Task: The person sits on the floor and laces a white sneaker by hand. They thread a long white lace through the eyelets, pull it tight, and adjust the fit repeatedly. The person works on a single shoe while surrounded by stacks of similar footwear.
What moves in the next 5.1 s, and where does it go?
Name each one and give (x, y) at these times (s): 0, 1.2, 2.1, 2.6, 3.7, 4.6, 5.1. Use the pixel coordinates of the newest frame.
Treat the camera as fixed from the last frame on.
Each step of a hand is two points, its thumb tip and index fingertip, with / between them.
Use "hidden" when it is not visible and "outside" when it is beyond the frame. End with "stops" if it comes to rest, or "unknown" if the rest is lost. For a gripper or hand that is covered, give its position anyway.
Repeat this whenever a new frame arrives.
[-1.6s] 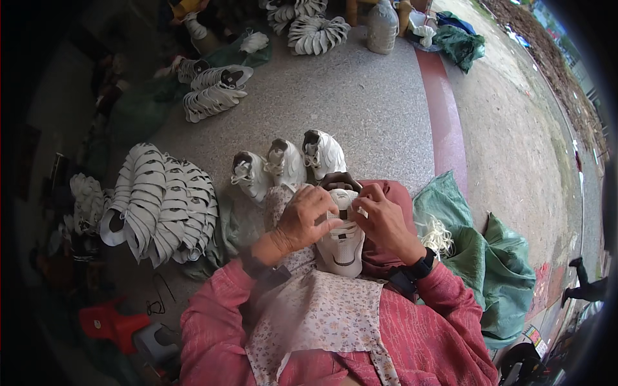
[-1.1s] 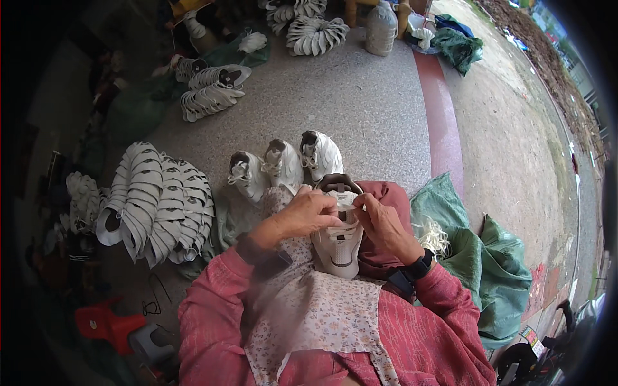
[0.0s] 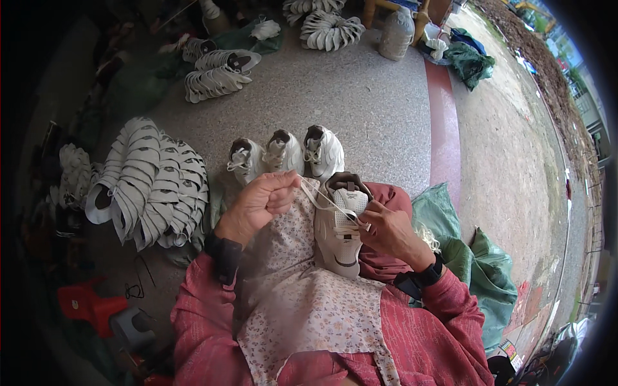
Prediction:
long white shoelace: (335, 209) (341, 227) (332, 227) (331, 225) (346, 226) (356, 220) (354, 218)
left hand: (289, 172)/(296, 185) (156, 218)/(164, 207) (322, 224)/(319, 223) (327, 220)/(323, 216) (331, 229)/(330, 221) (337, 229)/(344, 216) (339, 228)/(341, 216)
right hand: (365, 230)/(365, 223) (491, 202)/(479, 211) (341, 225)/(341, 231) (335, 228)/(336, 233) (388, 182)/(383, 181) (513, 166)/(515, 173) (379, 219)/(380, 222)

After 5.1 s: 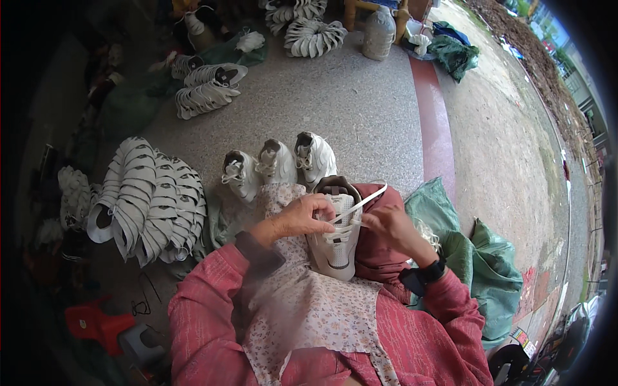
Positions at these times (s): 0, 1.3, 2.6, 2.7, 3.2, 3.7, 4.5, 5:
long white shoelace: (345, 219) (338, 228) (334, 229) stops
left hand: (331, 230)/(331, 219) (174, 199)/(186, 196) (331, 207)/(328, 202) (332, 204)/(329, 201) (335, 199)/(335, 202) (336, 194)/(337, 199) (328, 220)/(325, 219) (330, 214)/(330, 216)
right hand: (369, 217)/(371, 221) (455, 211)/(454, 205) (351, 223)/(349, 219) (352, 222)/(348, 218) (347, 221)/(344, 217) (351, 219)/(351, 215) (348, 220)/(346, 218) (350, 221)/(346, 217)

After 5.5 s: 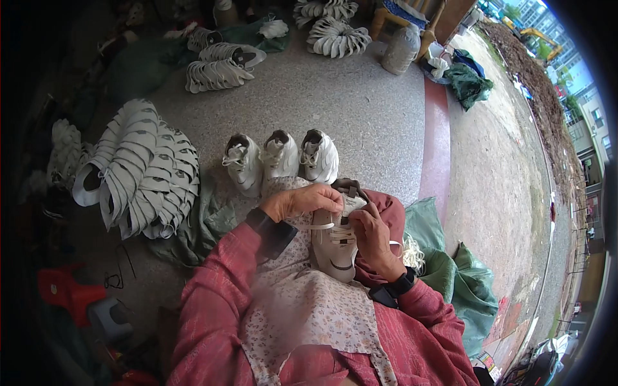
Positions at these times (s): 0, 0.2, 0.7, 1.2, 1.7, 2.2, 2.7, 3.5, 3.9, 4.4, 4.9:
long white shoelace: (337, 228) (337, 227) (337, 227) (339, 228) (326, 217) (327, 220) (341, 226) (339, 223) (331, 216) (327, 217) (348, 223)
left hand: (341, 210)/(338, 216) (339, 209)/(337, 215) (338, 222)/(331, 213) (337, 220)/(335, 217) (174, 153)/(173, 155) (271, 203)/(278, 199) (332, 223)/(338, 215) (337, 221)/(335, 216) (306, 196)/(298, 205) (299, 188)/(296, 190) (341, 216)/(351, 207)
right hand: (354, 223)/(352, 219) (349, 224)/(349, 220) (351, 223)/(351, 224) (352, 223)/(350, 219) (365, 196)/(355, 192) (356, 206)/(355, 193) (358, 229)/(358, 220) (353, 217)/(354, 214) (357, 220)/(361, 212) (350, 211)/(353, 192) (344, 218)/(347, 199)

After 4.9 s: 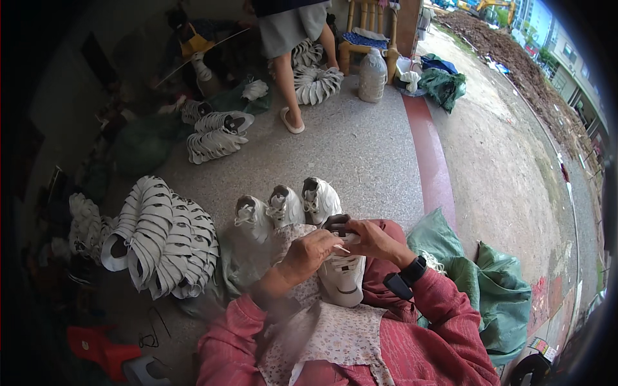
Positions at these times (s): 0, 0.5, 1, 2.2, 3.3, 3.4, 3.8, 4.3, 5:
left hand: (335, 247)/(341, 238) (332, 239)/(334, 227) (337, 253)/(339, 249) (337, 247)/(333, 247) (340, 251)/(336, 251) (340, 252)/(336, 252) (338, 251)/(334, 248) (339, 253)/(342, 228) (340, 237)/(336, 230)
right hand: (340, 249)/(341, 232) (341, 242)/(338, 232) (342, 237)/(342, 235) (344, 231)/(341, 233) (343, 233)/(338, 233) (343, 233)/(337, 233) (343, 232)/(337, 232) (368, 219)/(364, 221) (412, 212)/(405, 215)

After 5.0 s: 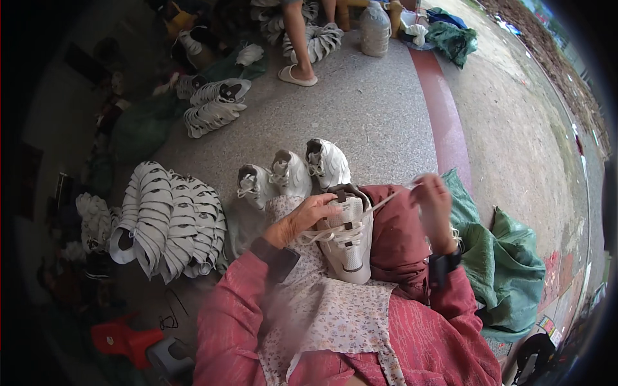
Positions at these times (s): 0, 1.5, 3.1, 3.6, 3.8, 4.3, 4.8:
left hand: (343, 210)/(340, 199) (298, 222)/(293, 225) (342, 235)/(337, 236) (335, 230)/(328, 237) (335, 226)/(329, 230) (329, 215)/(320, 221) (311, 230)/(298, 240)
right hand: (425, 180)/(416, 183) (498, 200)/(494, 197) (380, 220)/(374, 224) (381, 214)/(372, 220) (384, 208)/(375, 208) (429, 202)/(420, 202) (452, 217)/(446, 217)

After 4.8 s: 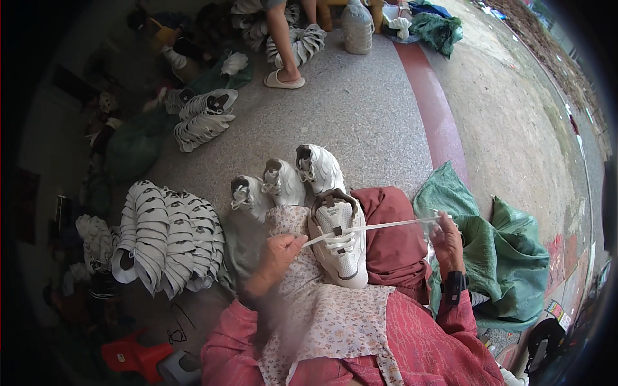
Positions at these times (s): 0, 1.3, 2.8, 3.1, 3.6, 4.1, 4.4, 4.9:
long white shoelace: (348, 231) (347, 232) (321, 219) (323, 223) (343, 236) (343, 234) (343, 232) (330, 231)
left hand: (303, 240)/(291, 250) (351, 226)/(350, 223) (183, 189)/(179, 183) (286, 226)/(286, 213) (346, 220)/(345, 214) (352, 214)/(342, 211) (349, 222)/(332, 224) (296, 224)/(302, 233)
right hand: (447, 214)/(441, 214) (364, 224)/(365, 227) (358, 216)/(355, 209) (360, 224)/(356, 218) (367, 226)/(361, 221) (364, 227)/(364, 222) (372, 232)/(372, 223) (349, 223)/(345, 215)

